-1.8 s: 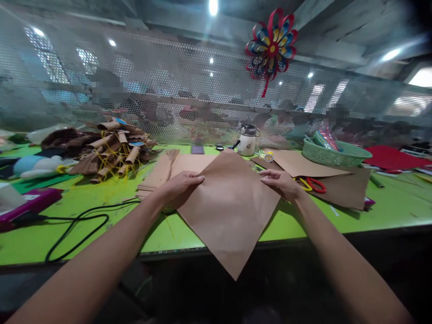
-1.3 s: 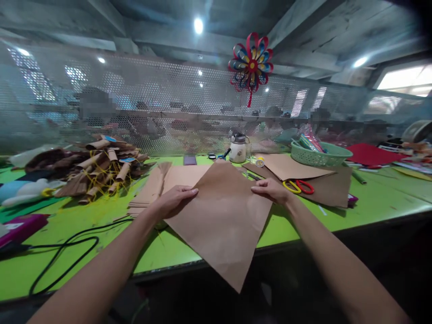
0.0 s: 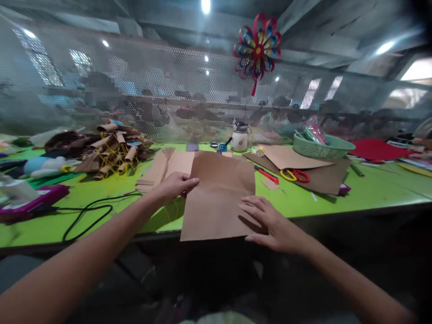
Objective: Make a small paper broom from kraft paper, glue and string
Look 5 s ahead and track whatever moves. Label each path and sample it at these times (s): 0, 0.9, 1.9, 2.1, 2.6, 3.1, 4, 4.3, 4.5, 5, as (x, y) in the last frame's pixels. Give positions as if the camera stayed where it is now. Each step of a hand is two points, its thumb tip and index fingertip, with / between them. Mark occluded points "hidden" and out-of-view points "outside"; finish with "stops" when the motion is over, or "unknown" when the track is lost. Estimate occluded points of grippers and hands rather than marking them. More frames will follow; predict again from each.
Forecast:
large kraft paper sheet: (219, 196) (223, 210) (221, 198) stops
left hand: (203, 180)/(188, 189) (194, 257)/(205, 226) (196, 205)/(193, 210) (195, 208)/(190, 213) (192, 209)/(188, 217) (191, 209)/(187, 216) (190, 207)/(191, 198) (191, 208)/(191, 210) (192, 206)/(190, 213) (199, 217)/(219, 211)
right hand: (249, 234)/(240, 205) (263, 231)/(242, 223) (250, 198)/(257, 207) (249, 198)/(255, 205) (250, 197)/(259, 207) (250, 199)/(259, 207) (251, 198)/(257, 206) stops

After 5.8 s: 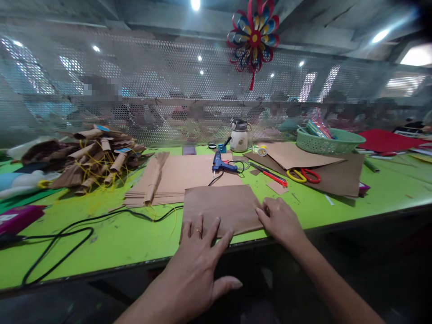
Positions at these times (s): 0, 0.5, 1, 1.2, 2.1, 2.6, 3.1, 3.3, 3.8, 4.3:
left hand: (240, 284)/(234, 231) (236, 281)/(233, 230) (235, 278)/(232, 232) (232, 278)/(228, 233) (194, 286)/(188, 247) (192, 280)/(188, 248) (191, 252)/(191, 237) (215, 248)/(217, 229) (220, 251)/(225, 248) (217, 247)/(216, 261)
right hand: (260, 209)/(263, 213) (234, 248)/(228, 232) (241, 265)/(238, 230) (258, 259)/(252, 226) (271, 253)/(264, 224) (271, 250)/(268, 223) (282, 228)/(275, 217) (277, 224)/(270, 219) (279, 229)/(269, 226) (280, 228)/(271, 226)

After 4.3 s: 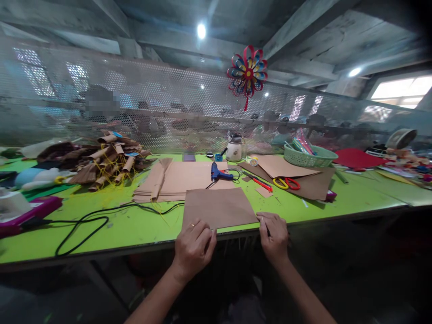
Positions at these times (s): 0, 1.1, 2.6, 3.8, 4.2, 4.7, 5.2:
left hand: (213, 232)/(212, 243) (211, 229)/(208, 243) (211, 230)/(207, 244) (211, 229)/(209, 243) (211, 231)/(209, 244) (234, 220)/(236, 214) (235, 218)/(239, 210)
right hand: (263, 221)/(256, 220) (263, 224)/(257, 221) (262, 211)/(257, 209) (244, 207)/(246, 209) (244, 204)/(246, 208) (244, 203)/(243, 205) (256, 180)/(257, 178)

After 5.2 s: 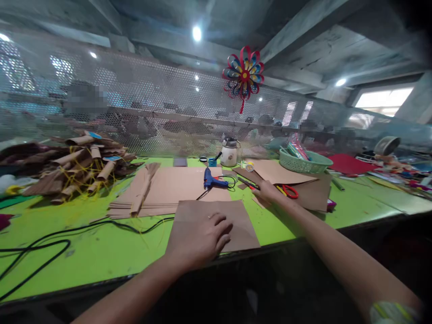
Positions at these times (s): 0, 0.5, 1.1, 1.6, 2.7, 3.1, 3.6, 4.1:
red and black utility knife: (252, 185) (270, 189) (276, 227) (290, 242) (288, 250) (285, 252) (281, 254) (278, 257)
left hand: (231, 238)/(235, 227) (225, 239)/(233, 222) (225, 222)/(233, 215) (231, 228)/(233, 231) (235, 231)/(238, 232) stops
right hand: (253, 188)/(254, 186) (268, 192)/(265, 189) (277, 233)/(270, 226) (291, 251)/(281, 242) (288, 257)/(275, 246) (286, 259)/(273, 248) (284, 260)/(273, 251) (277, 261)/(267, 254)

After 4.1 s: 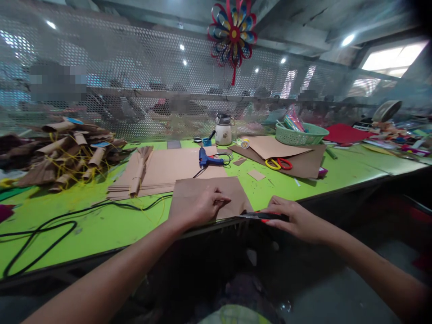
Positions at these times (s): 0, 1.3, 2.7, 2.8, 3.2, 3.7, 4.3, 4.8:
large kraft paper sheet: (210, 199) (218, 201) (216, 203) stops
red and black utility knife: (265, 217) (269, 218) (247, 227) (244, 227) (246, 228) (242, 226) (238, 229) (228, 235)
left hand: (227, 201)/(231, 202) (210, 210)/(214, 208) (208, 212)/(215, 209) (208, 212)/(215, 209) (208, 212)/(214, 209) (200, 213)/(206, 211) (189, 221)/(193, 224) (189, 222)/(193, 224)
right hand: (266, 221)/(258, 217) (268, 224)/(258, 217) (249, 234)/(239, 228) (245, 234)/(236, 228) (247, 236)/(238, 230) (242, 235)/(235, 230) (238, 237)/(230, 232) (228, 243)/(221, 237)

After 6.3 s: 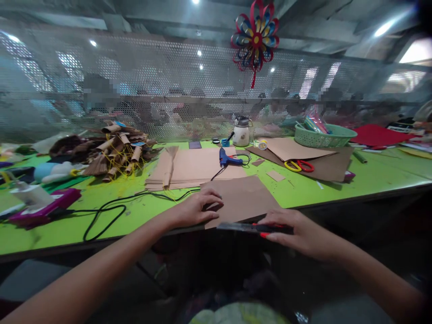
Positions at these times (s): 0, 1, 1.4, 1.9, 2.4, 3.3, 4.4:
large kraft paper sheet: (240, 200) (235, 208) stops
kraft paper strip: hidden (234, 183) (238, 163) (233, 159) (229, 175) (229, 172) (230, 164)
red and black utility knife: (260, 229) hidden hidden hidden (279, 171) stops
left hand: (219, 216)/(224, 207) (220, 195)/(218, 192) (225, 177)/(225, 178) (226, 168)/(225, 170) (224, 176)/(227, 175) (224, 156)/(229, 162) (228, 164)/(233, 172)
right hand: (268, 234)/(258, 226) (275, 162)/(257, 183) (254, 165)/(252, 167) (236, 152)/(232, 152) (233, 166)/(226, 154) (233, 161)/(236, 164) (236, 155)/(234, 151)

